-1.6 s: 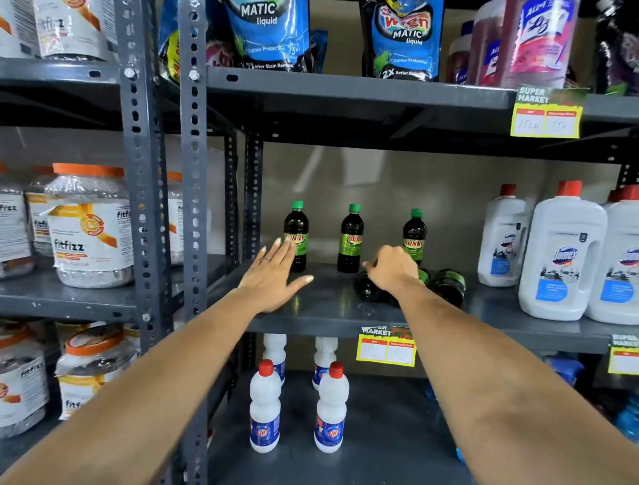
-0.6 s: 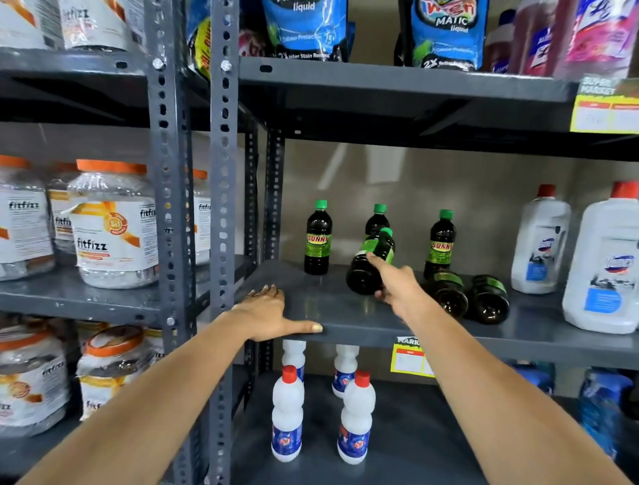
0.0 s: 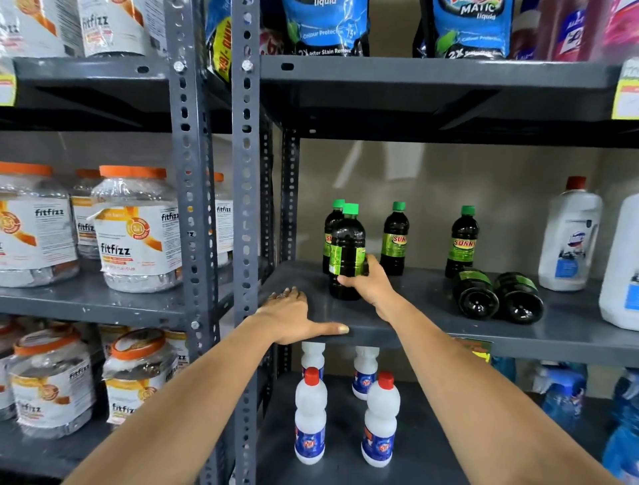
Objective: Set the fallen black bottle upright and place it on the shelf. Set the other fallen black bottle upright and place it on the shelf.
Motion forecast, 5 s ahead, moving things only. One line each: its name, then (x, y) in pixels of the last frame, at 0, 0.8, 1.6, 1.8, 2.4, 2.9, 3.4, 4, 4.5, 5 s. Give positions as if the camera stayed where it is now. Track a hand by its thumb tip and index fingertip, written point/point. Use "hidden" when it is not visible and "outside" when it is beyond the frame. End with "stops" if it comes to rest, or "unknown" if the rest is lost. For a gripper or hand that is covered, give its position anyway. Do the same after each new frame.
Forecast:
black Sunny bottle with green cap: (347, 254) (343, 255) (339, 256) stops
black Sunny bottle with green cap: (474, 293) (474, 293) (474, 293) (474, 293) (474, 293) (471, 295) (448, 275) (421, 258) (415, 258) (409, 257)
left hand: (347, 330)/(302, 287) (345, 326)/(308, 287) (344, 326)/(301, 318) (345, 326)/(301, 318) (347, 331)/(321, 314) (435, 349)/(386, 312) (429, 341)/(376, 323) (427, 343)/(376, 315) (427, 340)/(375, 316) (427, 338)/(375, 320)
right hand: (340, 279)/(353, 260) (333, 285)/(352, 259) (336, 283)/(341, 263) (328, 283)/(343, 263) (341, 260)/(355, 259) (448, 271)/(479, 272) (442, 258)/(458, 270) (403, 270)/(434, 264) (408, 273)/(424, 257) (401, 279)/(423, 253)

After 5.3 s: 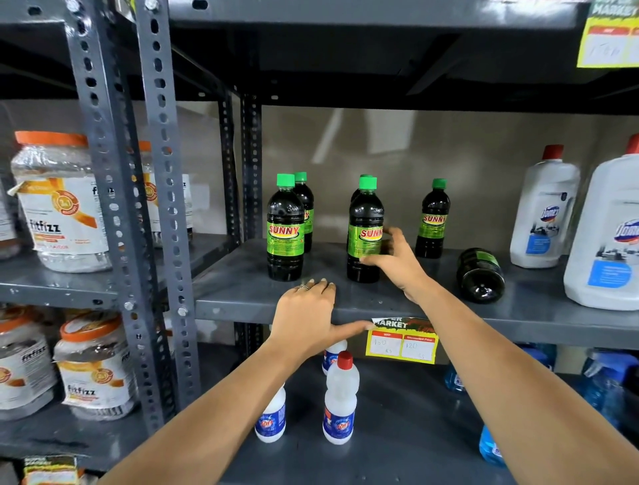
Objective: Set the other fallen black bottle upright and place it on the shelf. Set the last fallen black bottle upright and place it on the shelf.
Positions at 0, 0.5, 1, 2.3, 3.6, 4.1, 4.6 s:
black Sunny bottle with green cap: (365, 232) (370, 232) (369, 232) (369, 232) (369, 232) (369, 231) (384, 239)
black Sunny bottle with green cap: (480, 275) (480, 275) (480, 275) (461, 237) (455, 238) (456, 237) (470, 246)
left hand: (371, 320)/(327, 298) (370, 323)/(328, 296) (395, 338)/(366, 286) (451, 329)/(412, 280) (454, 330)/(410, 279) (389, 273)/(348, 249) (401, 282)/(374, 256)
right hand: (360, 261)/(377, 232) (356, 259)/(375, 239) (375, 234)/(391, 213) (452, 259)/(462, 242) (439, 266)/(457, 247) (440, 265)/(454, 250) (455, 277)/(467, 257)

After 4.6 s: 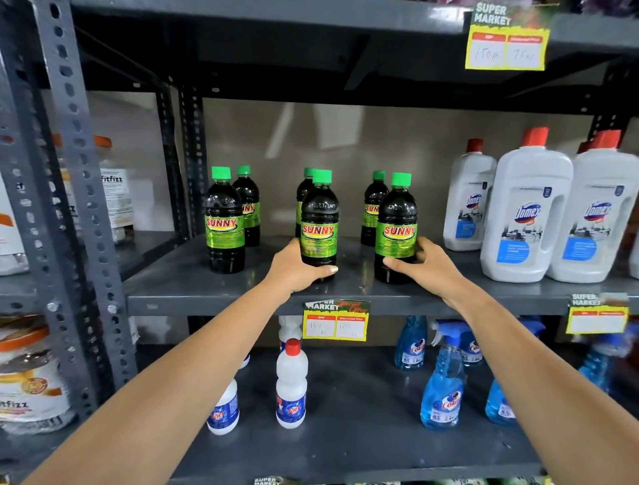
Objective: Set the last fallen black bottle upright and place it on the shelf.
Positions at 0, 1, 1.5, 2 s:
left hand: (336, 267)/(313, 244) (214, 290)/(181, 260) (217, 314)/(181, 265) (217, 314)/(177, 265)
right hand: (384, 260)/(398, 242) (250, 260)/(269, 239) (200, 252)/(228, 238) (191, 264)/(218, 243)

